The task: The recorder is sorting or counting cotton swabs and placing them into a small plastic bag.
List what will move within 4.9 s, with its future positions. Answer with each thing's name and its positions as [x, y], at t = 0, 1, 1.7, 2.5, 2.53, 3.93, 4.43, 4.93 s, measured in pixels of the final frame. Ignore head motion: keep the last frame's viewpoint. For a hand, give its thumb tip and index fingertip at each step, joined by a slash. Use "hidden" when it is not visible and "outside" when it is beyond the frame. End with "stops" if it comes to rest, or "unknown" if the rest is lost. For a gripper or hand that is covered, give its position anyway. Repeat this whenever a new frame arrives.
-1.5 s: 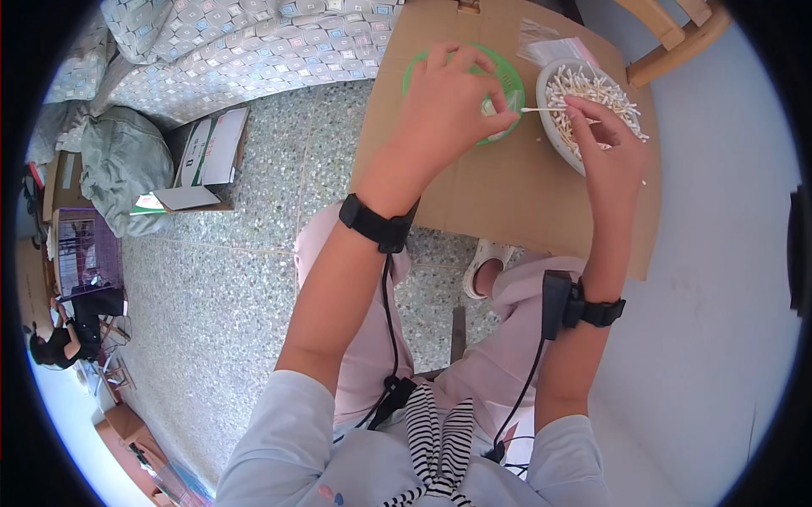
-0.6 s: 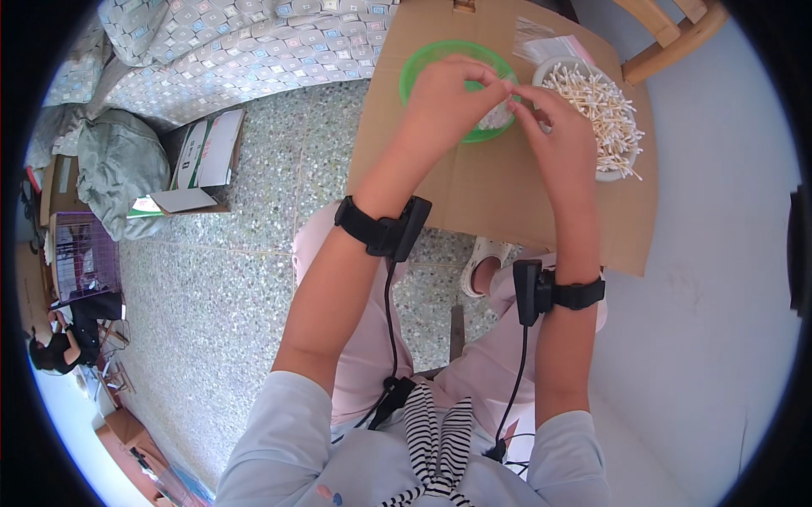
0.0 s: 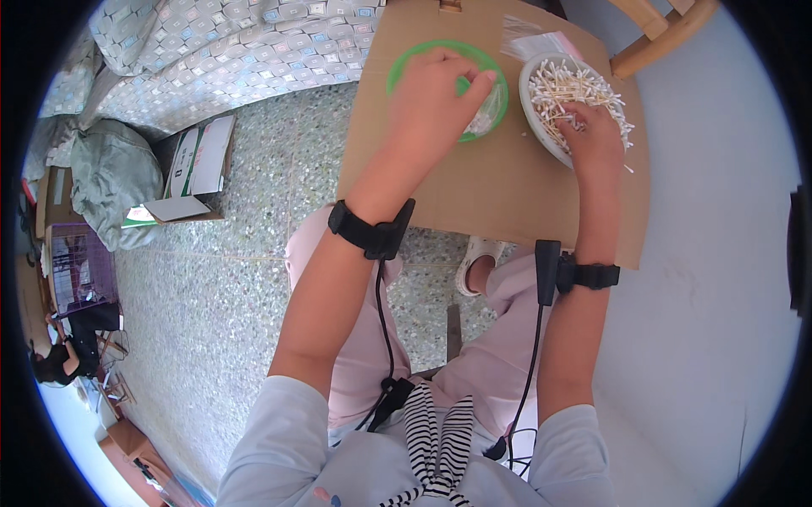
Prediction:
wooden cotton swab: hidden [550, 109] [520, 100] [544, 101] [545, 101] [546, 87] stops
left hand: [493, 81]/[474, 87] [521, 103]/[514, 81] [517, 111]/[525, 96] [534, 108]/[528, 93] [534, 110]/[529, 94] [518, 88]/[510, 72] [524, 92]/[518, 77] [515, 94]/[511, 75]
right hand: [561, 123]/[565, 107] [558, 118]/[563, 116] [524, 109]/[527, 96] [524, 116]/[522, 105] [523, 116]/[521, 106] [564, 104]/[561, 90] stops

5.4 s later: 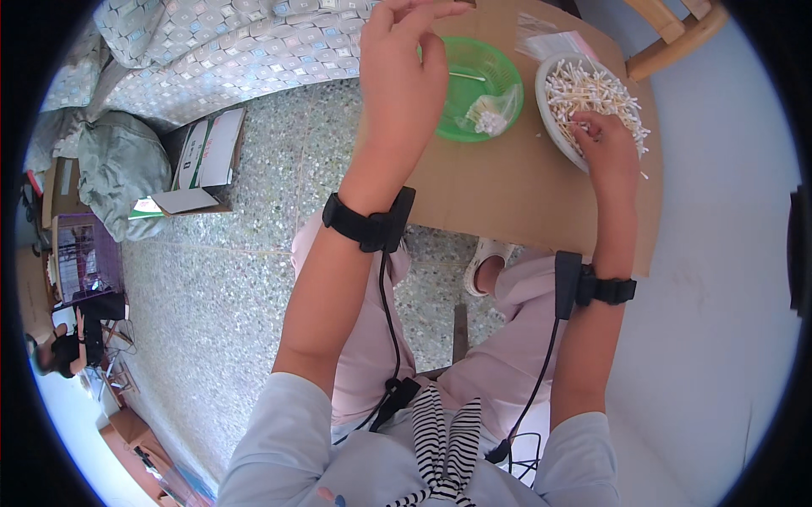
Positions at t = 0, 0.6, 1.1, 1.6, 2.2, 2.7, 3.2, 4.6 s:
wooden cotton swab: hidden [614, 103] [600, 93] [588, 104] [567, 82] [565, 93] [541, 72] [569, 78]
left hand: [464, 36]/[462, 20] [490, 55]/[500, 41] [562, 112]/[559, 97] [561, 117]/[552, 101] [532, 83]/[525, 69] [562, 105]/[562, 84] [550, 73]/[548, 54] [532, 80]/[532, 64]
right hand: [578, 132]/[579, 118] [608, 107]/[609, 105] [594, 96]/[590, 90] [592, 105]/[594, 94] [590, 103]/[588, 90] [542, 113]/[547, 100] [526, 116]/[531, 102] [596, 103]/[594, 82]

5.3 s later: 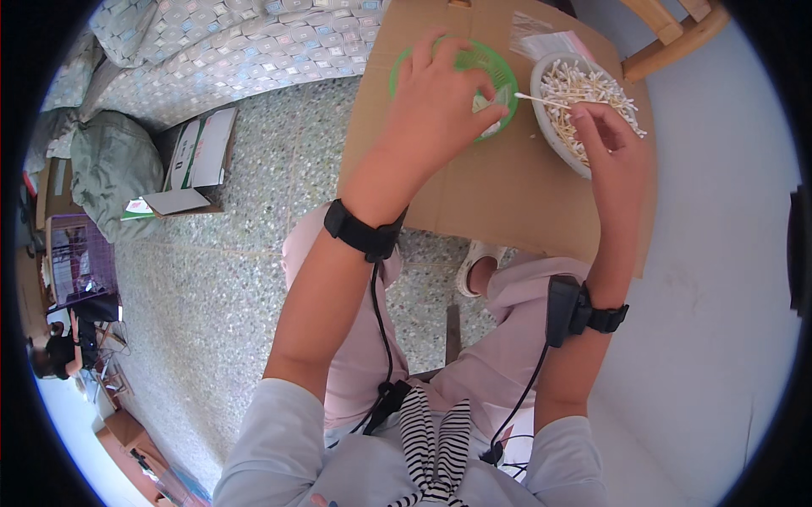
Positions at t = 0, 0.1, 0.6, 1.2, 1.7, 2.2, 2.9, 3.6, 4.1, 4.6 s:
small clear plastic bag of swabs: [494, 110] [496, 111] [493, 112] [507, 106] [498, 106] [502, 95] stops
wooden cotton swab: [548, 101] [525, 106] [525, 107] hidden hidden hidden hidden hidden hidden hidden
wooden cotton swab: hidden hidden hidden hidden hidden [586, 96] [565, 102] [560, 96] [559, 93] [559, 84]
left hand: [498, 112]/[480, 91] [501, 112]/[487, 96] [492, 103]/[484, 93] [511, 95]/[502, 84] [497, 92]/[477, 90] [515, 89]/[504, 74] [536, 112]/[550, 91] [551, 94]/[543, 78] [552, 97]/[543, 78] [539, 93]/[544, 72]
right hand: [579, 111]/[576, 110] [560, 114]/[559, 112] [550, 117]/[554, 116] [532, 108]/[534, 96] [568, 121]/[577, 105] [583, 103]/[589, 101] [545, 111]/[553, 96] [547, 105]/[551, 94] [540, 108]/[545, 96] [580, 102]/[587, 91]

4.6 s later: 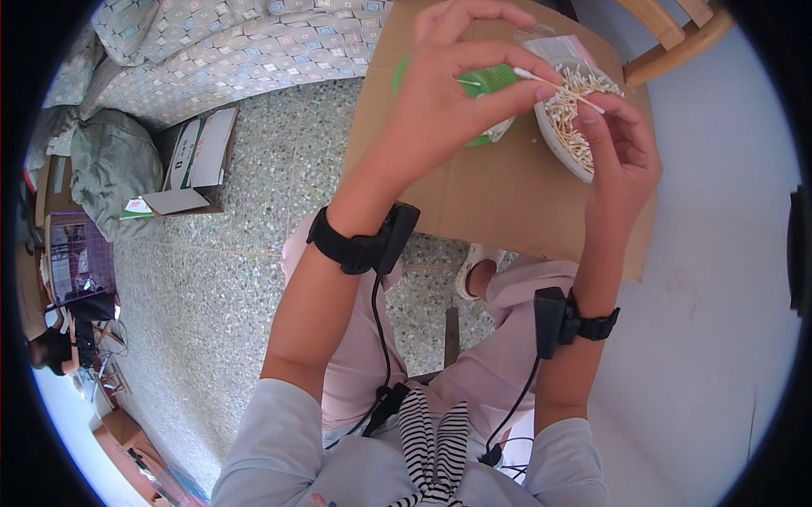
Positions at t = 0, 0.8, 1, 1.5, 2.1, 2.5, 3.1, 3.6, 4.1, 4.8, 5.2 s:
wooden cotton swab: [560, 90] [562, 109] [546, 111] [517, 103] hidden hidden hidden hidden hidden hidden hidden
wooden cotton swab: hidden hidden hidden hidden hidden hidden hidden hidden [596, 104] [542, 104] [558, 87]
left hand: [540, 98]/[545, 77] [501, 98]/[481, 88] [506, 118]/[484, 110] [517, 110]/[499, 100] [502, 97]/[472, 98] [496, 100]/[477, 97] [468, 70]/[455, 68] [452, 59]/[438, 58] [507, 73]/[488, 56] [518, 116]/[518, 96] [537, 97]/[533, 78]
right hand: [580, 108]/[588, 97] [594, 123]/[591, 109] [572, 123]/[571, 108] [525, 117]/[519, 93] [562, 137]/[567, 118] [561, 136]/[563, 127] [565, 124]/[572, 119] [557, 127]/[566, 120] [588, 109]/[593, 107] [532, 112]/[531, 97] [572, 109]/[575, 99]

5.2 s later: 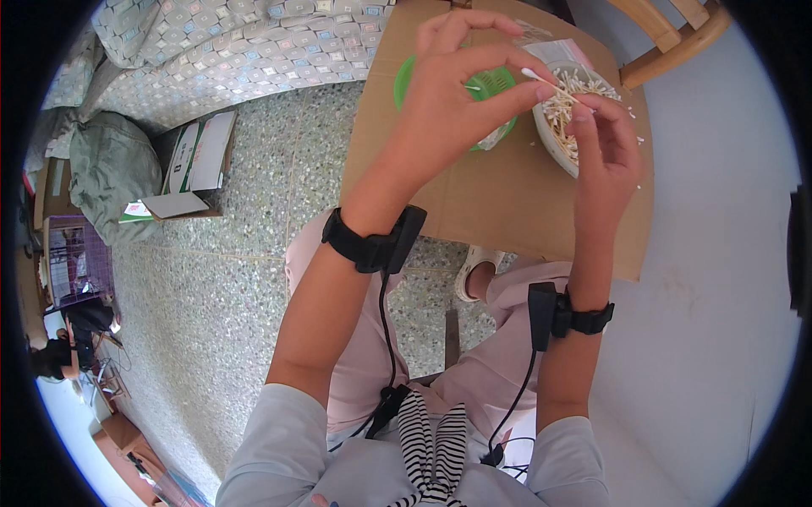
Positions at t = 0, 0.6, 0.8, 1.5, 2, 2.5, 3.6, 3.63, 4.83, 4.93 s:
small clear plastic bag of swabs: [492, 133] [492, 133] [492, 133] [492, 133] [492, 133] [502, 116] [489, 114] [490, 117] [507, 109] [507, 109]
wooden cotton swab: [557, 90] [542, 88] [550, 96] [554, 94] [555, 92] [532, 120] hidden hidden hidden hidden
wooden cotton swab: hidden hidden hidden hidden hidden hidden hidden hidden [583, 103] [571, 115]
left hand: [537, 101]/[533, 82] [543, 108]/[536, 88] [526, 98]/[520, 82] [527, 94]/[519, 79] [538, 89]/[533, 70] [501, 119]/[482, 110] [499, 98]/[475, 96] [496, 99]/[470, 97] [540, 117]/[536, 93] [548, 135]/[551, 109]
right hand: [571, 111]/[573, 102] [540, 115]/[540, 104] [564, 111]/[562, 101] [573, 117]/[570, 97] [578, 116]/[575, 97] [558, 129]/[556, 116] [577, 121]/[575, 95] [578, 128]/[577, 104] [576, 114]/[582, 107] [568, 115]/[574, 108]

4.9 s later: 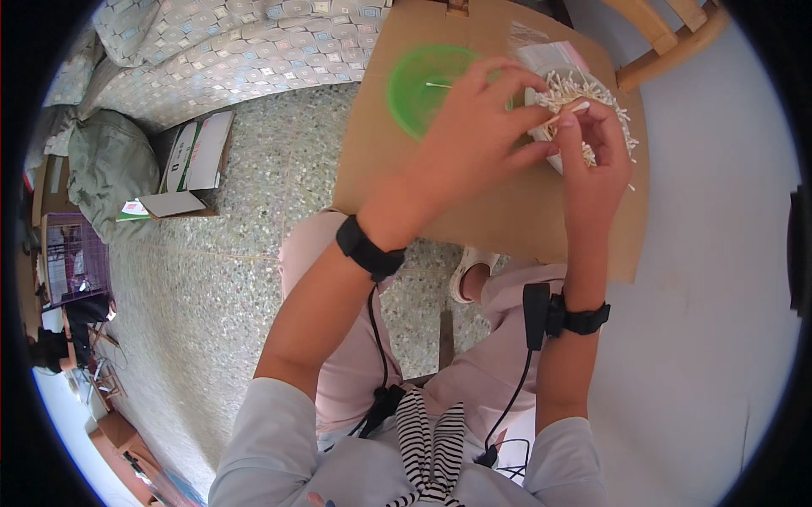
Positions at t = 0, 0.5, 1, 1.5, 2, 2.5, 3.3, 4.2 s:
wooden cotton swab: [563, 115] [553, 121] [552, 101] [564, 106] [550, 102] [562, 124] [556, 106] [552, 102]
left hand: [540, 135]/[543, 110] [536, 130]/[547, 114] [534, 111]/[531, 96] [544, 120]/[539, 106] [537, 115]/[534, 98] [540, 138]/[538, 123] [531, 108]/[536, 88] [506, 103]/[489, 84]
right hand: [560, 116]/[567, 109] [548, 121]/[556, 110] [579, 120]/[582, 113] [526, 128]/[533, 118] [527, 130]/[536, 117] [560, 125]/[571, 115] [573, 122]/[580, 114] [580, 122]/[583, 112]

